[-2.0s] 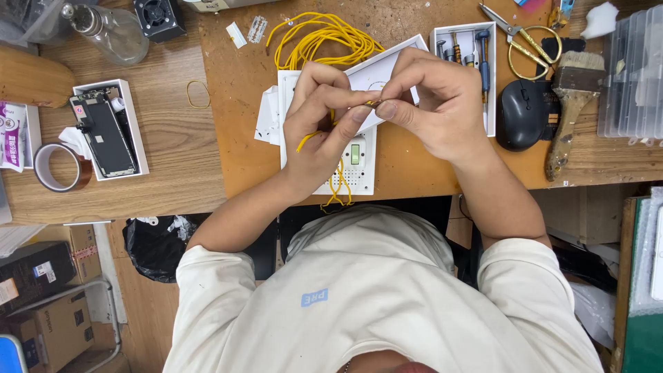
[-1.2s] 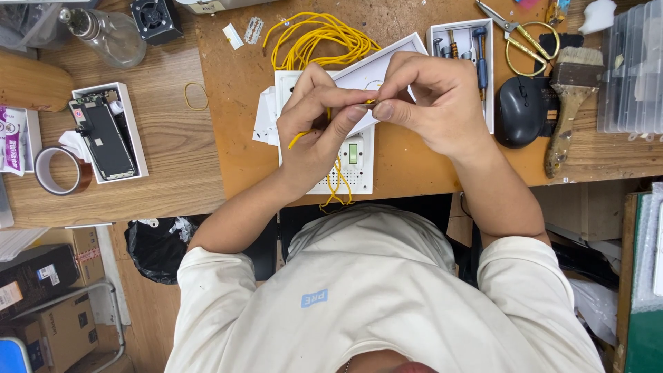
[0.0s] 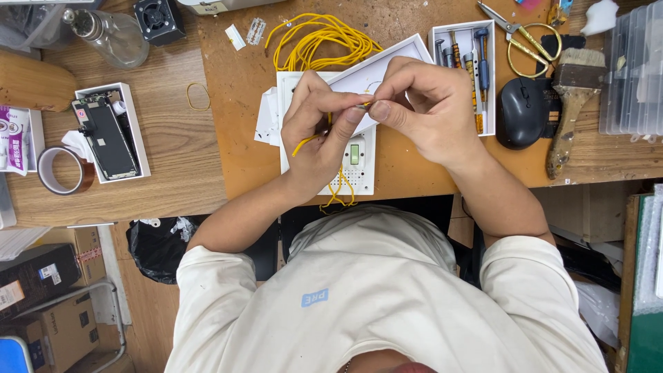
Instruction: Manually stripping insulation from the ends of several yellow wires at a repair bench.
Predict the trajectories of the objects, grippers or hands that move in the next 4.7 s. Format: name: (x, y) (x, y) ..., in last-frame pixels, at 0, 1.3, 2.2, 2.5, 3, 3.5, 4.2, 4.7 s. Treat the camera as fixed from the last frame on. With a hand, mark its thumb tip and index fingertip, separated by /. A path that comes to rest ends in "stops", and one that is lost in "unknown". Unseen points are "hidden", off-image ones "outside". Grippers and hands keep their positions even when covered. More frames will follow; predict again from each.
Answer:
bunch of short yellow wires: (330, 121) (329, 121) (327, 121) (318, 117) (320, 110) (324, 108) (316, 96) (325, 92)
left hand: (358, 108)/(365, 98) (357, 107)/(362, 98) (358, 110)/(359, 92) (356, 99)/(348, 89) (355, 89)/(347, 79) (360, 91)/(350, 81) (360, 75)/(356, 66) (355, 68)/(362, 76)
right hand: (371, 107)/(379, 106) (367, 103)/(379, 101) (372, 108)/(378, 100) (436, 53)/(466, 51) (380, 75)/(367, 77) (368, 77)/(371, 66) (372, 59)/(374, 60) (371, 58)/(378, 59)

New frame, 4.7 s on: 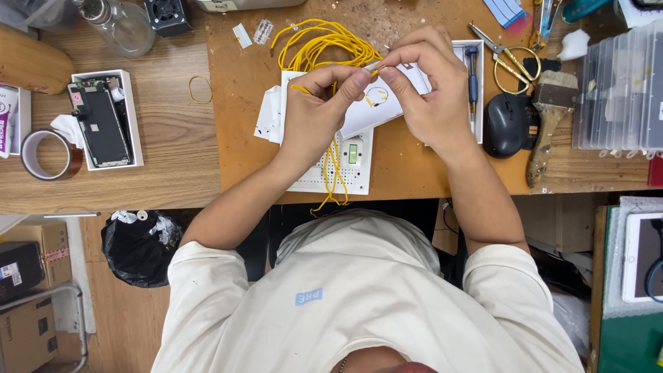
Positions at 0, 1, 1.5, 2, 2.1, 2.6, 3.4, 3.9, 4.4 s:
bunch of short yellow wires: (335, 93) (334, 139) (335, 141) (332, 140) (333, 137) (329, 126) (338, 97) (336, 99) (340, 106)
left hand: (365, 73)/(369, 81) (357, 67)/(369, 76) (358, 70)/(366, 73) (352, 66)/(365, 71) (353, 67)/(362, 66) (350, 58)/(360, 44) (369, 83)/(376, 58) (370, 90)/(373, 71) (364, 95)/(368, 84)
right hand: (380, 65)/(385, 66) (387, 70)/(393, 70) (385, 87)/(386, 88) (403, 64)/(390, 63) (409, 59)/(403, 54) (390, 44)/(394, 35) (379, 77)/(387, 71) (378, 89)/(385, 84) (374, 92)/(379, 87)

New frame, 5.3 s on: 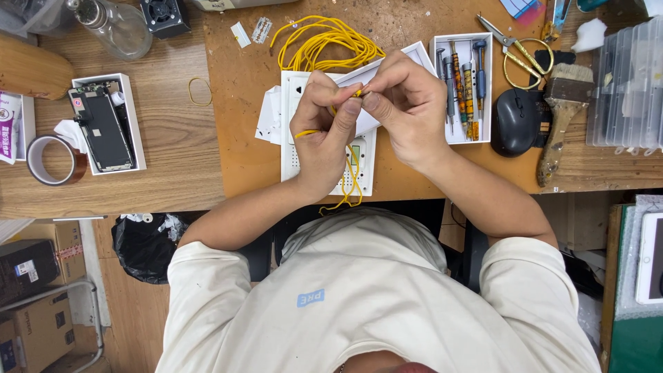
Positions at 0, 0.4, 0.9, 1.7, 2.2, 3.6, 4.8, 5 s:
left hand: (355, 100)/(355, 96) (351, 101)/(353, 94) (351, 91)/(352, 86) (358, 86)/(362, 70) (354, 91)/(358, 81) (359, 93)/(363, 78) (354, 101)/(356, 90) (353, 101)/(355, 91)
right hand: (365, 98)/(370, 92) (363, 97)/(368, 91) (365, 89)/(370, 83) (369, 85)/(376, 80) (365, 91)/(370, 87) (370, 93)/(376, 89) (367, 98)/(371, 93) (366, 99)/(370, 93)

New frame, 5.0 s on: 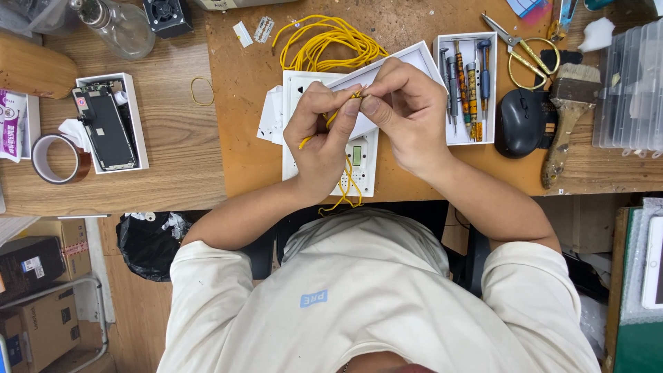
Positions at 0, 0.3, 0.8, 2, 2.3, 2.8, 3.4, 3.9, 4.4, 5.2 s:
bunch of short yellow wires: (329, 120) (329, 116) (327, 116) (327, 107) (325, 107) (325, 107) (328, 112) (327, 112) (329, 110) (329, 107)
left hand: (353, 103)/(354, 93) (355, 99)/(356, 87) (353, 99)/(355, 85) (354, 89)/(361, 74) (352, 87)/(360, 75) (355, 88)/(361, 76) (351, 97)/(352, 86) (353, 96)/(353, 85) (358, 93)/(361, 83) (358, 93)/(368, 80)
right hand: (365, 101)/(370, 95) (367, 97)/(373, 93) (365, 96)/(373, 92) (370, 84)/(376, 81) (367, 85)/(372, 80) (368, 88)/(372, 82) (364, 90)/(370, 86) (363, 90)/(373, 88) (369, 87)/(375, 84) (370, 93)/(377, 90)

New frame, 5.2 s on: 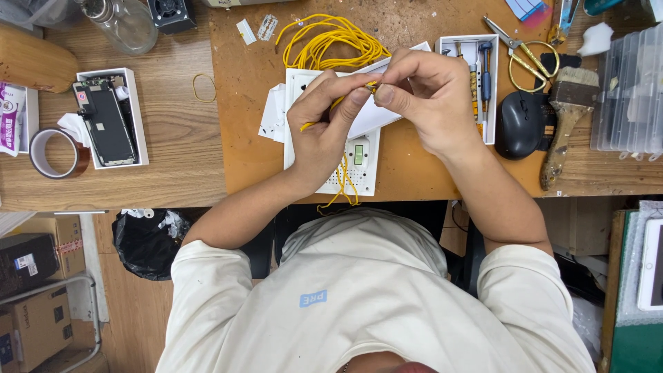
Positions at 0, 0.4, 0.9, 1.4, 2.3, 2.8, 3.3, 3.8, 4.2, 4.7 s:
left hand: (364, 92)/(374, 78) (367, 98)/(375, 82) (362, 101)/(364, 87) (361, 99)/(363, 89) (364, 95)/(371, 79) (366, 91)/(375, 77) (364, 92)/(373, 78) stops

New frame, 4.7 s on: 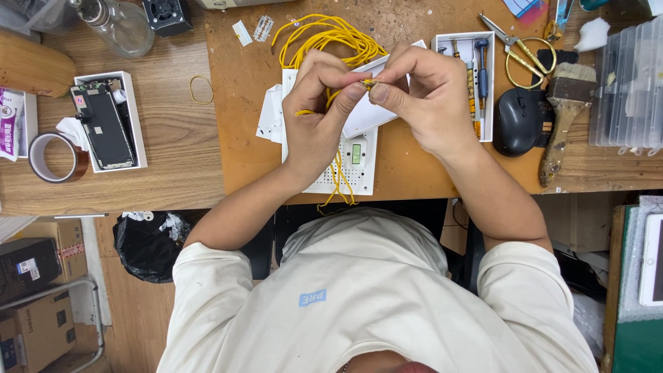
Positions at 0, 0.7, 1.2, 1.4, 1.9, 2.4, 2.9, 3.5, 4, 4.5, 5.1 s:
left hand: (360, 85)/(365, 78) (358, 90)/(361, 83) (360, 89)/(361, 83) (361, 88)/(362, 83) (360, 85)/(363, 82) (360, 85)/(361, 80) (362, 82)/(365, 73) (356, 80)/(363, 69) (356, 80)/(363, 70) (357, 79)/(363, 69) (349, 70)/(354, 57)
right hand: (370, 90)/(380, 85) (368, 89)/(378, 87) (371, 86)/(380, 85) (372, 87)/(381, 85) (372, 85)/(381, 83) (371, 80)/(381, 80) (372, 76)/(382, 75) (371, 70)/(378, 70) (373, 74)/(380, 70) (368, 78)/(376, 73) (385, 97)/(387, 98)

